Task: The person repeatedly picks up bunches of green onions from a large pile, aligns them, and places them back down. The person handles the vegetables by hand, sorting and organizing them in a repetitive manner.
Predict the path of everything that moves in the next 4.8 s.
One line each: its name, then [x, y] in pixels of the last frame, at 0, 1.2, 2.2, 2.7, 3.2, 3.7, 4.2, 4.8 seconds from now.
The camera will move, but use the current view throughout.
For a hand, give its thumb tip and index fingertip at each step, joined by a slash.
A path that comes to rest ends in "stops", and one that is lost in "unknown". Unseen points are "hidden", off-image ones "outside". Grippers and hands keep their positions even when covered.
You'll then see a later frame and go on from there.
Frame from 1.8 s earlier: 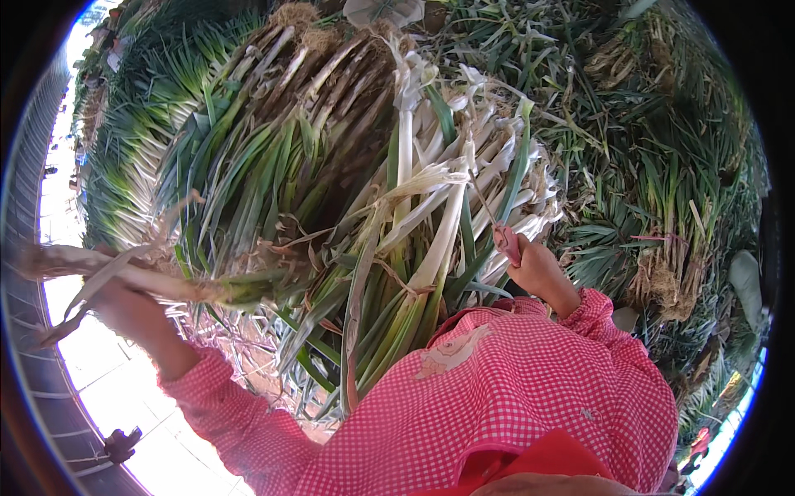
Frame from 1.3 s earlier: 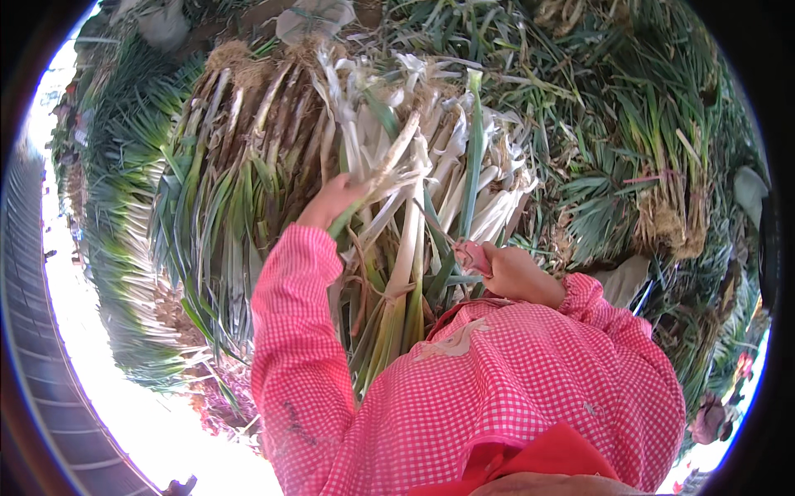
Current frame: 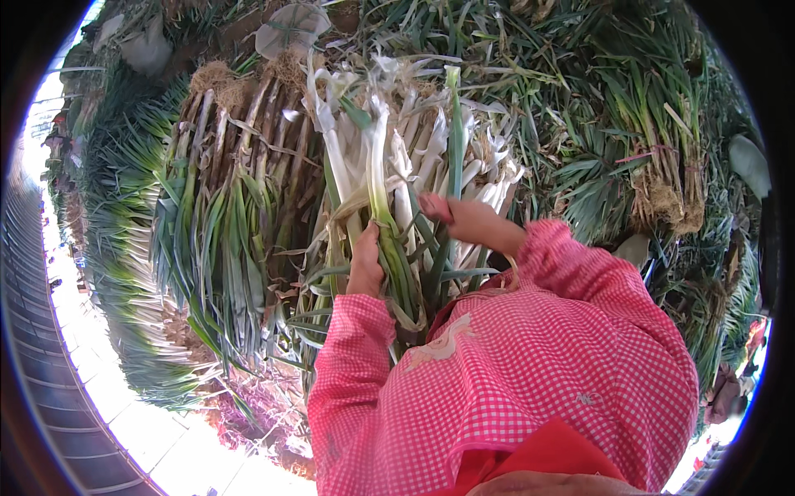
pink-handled air nozzle tool: [435, 207] [451, 230] [431, 215] [455, 306] [409, 407] [298, 367] [269, 293] [275, 255]
thin yellowish hose: hidden hidden [499, 300] [495, 371] [423, 444] [318, 430] [276, 383] [274, 329]
bunch of green onions: [383, 217] [396, 217] [360, 289] [359, 267] stops
left hand: [371, 221]/[389, 220] [403, 231]/[398, 225] [361, 317]/[350, 296] [361, 293]/[343, 276] [403, 431]/[415, 418] [333, 459]/[335, 459] [277, 428]/[280, 429] [214, 321]/[217, 322]
right hand: [459, 224]/[450, 211] [468, 252]/[465, 234] [445, 245]/[444, 218] [456, 335]/[454, 325] [401, 412]/[399, 404] [285, 367]/[292, 370] [258, 300]/[268, 305] [268, 258]/[275, 266]

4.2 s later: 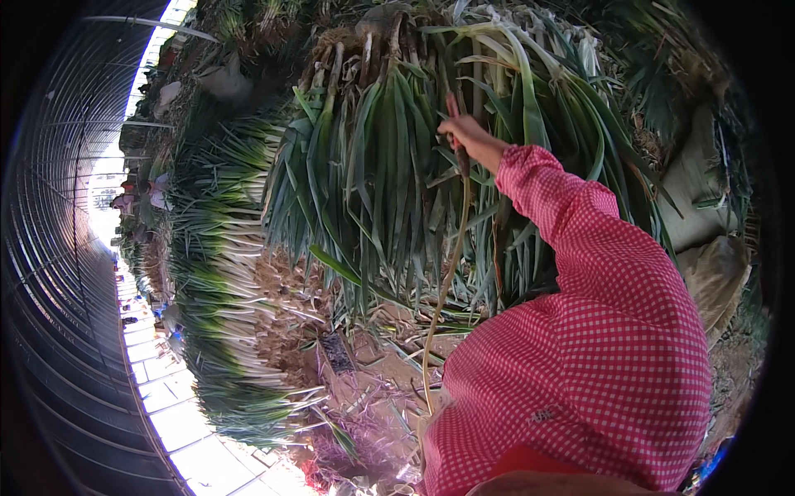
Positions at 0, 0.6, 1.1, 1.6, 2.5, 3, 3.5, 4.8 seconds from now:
pink-handled air nozzle tool: [452, 112] [442, 111] [450, 110] [461, 63] [471, 112] [474, 151] [476, 149] [464, 41]
thin yellowish hose: [447, 279] [444, 199] [440, 187] [439, 169] [481, 173] hidden hidden hidden
bunch of green onions: hidden hidden hidden [449, 110] [459, 103] [467, 108] [462, 101] [466, 93]
bunch of green onions: hidden [396, 67] [396, 67] [381, 75] [392, 68] stops
left hand: [424, 398]/[427, 402] [356, 223]/[357, 229] [443, 114]/[448, 112] [395, 125]/[387, 127] [456, 105]/[457, 101] [455, 102]/[460, 105] stops
right hand: [438, 128]/[449, 133] [435, 118]/[442, 124] [438, 130]/[442, 128] [453, 76]/[459, 80] [467, 124]/[469, 115] [472, 162]/[477, 151] [471, 159]/[479, 151] [463, 49]/[472, 53]

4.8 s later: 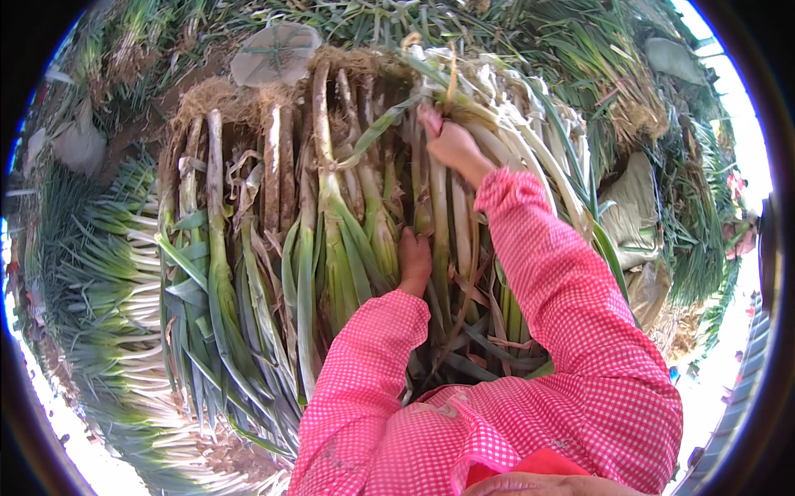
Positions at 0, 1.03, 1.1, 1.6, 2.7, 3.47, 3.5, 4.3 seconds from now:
pink-handled air nozzle tool: [430, 122] [429, 299] [430, 299] [397, 169] [485, 265] [490, 270] [480, 271] [469, 308]
bunch of green onions: [329, 192] [373, 233] [373, 232] [377, 238] [414, 288] [475, 295] [466, 297] [452, 283]
bunch of green onions: [307, 217] [307, 217] [307, 217] [307, 217] [307, 217] [307, 217] [307, 217] [353, 333]
left hand: [420, 233]/[417, 232] [378, 241]/[359, 230] [379, 244]/[361, 231] [371, 237]/[365, 238] [369, 85]/[397, 67] [467, 295]/[458, 288] [457, 291]/[450, 287] [349, 318]/[346, 277]
right hand: [430, 138]/[437, 141] [439, 320]/[440, 302] [438, 323]/[438, 305] [400, 196]/[403, 191] [481, 294]/[477, 270] [486, 302]/[481, 277] [480, 301]/[474, 277] [474, 333]/[467, 307]

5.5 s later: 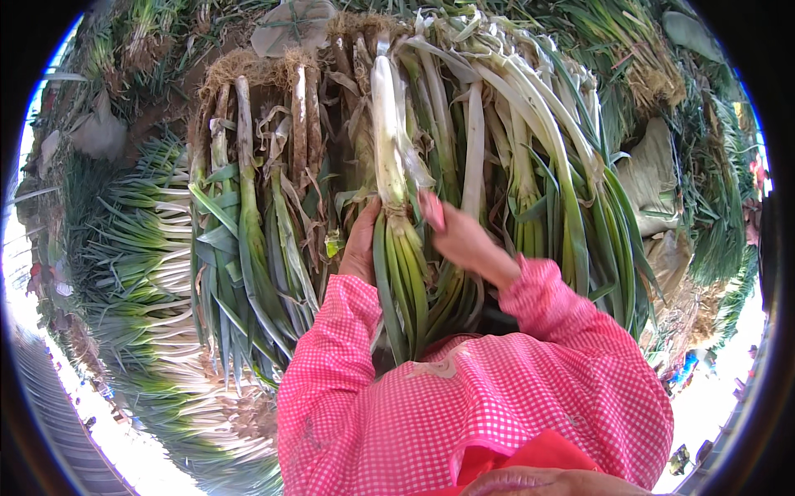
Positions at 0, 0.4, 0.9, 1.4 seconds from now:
pink-handled air nozzle tool: [431, 210] [444, 241] [416, 148] [440, 205]
left hand: [382, 195]/[403, 199] [385, 198]/[386, 198] [309, 177]/[303, 176] [396, 197]/[385, 186]
right hand: [439, 230]/[435, 208] [449, 260]/[446, 238] [427, 173]/[431, 168] [451, 229]/[445, 211]

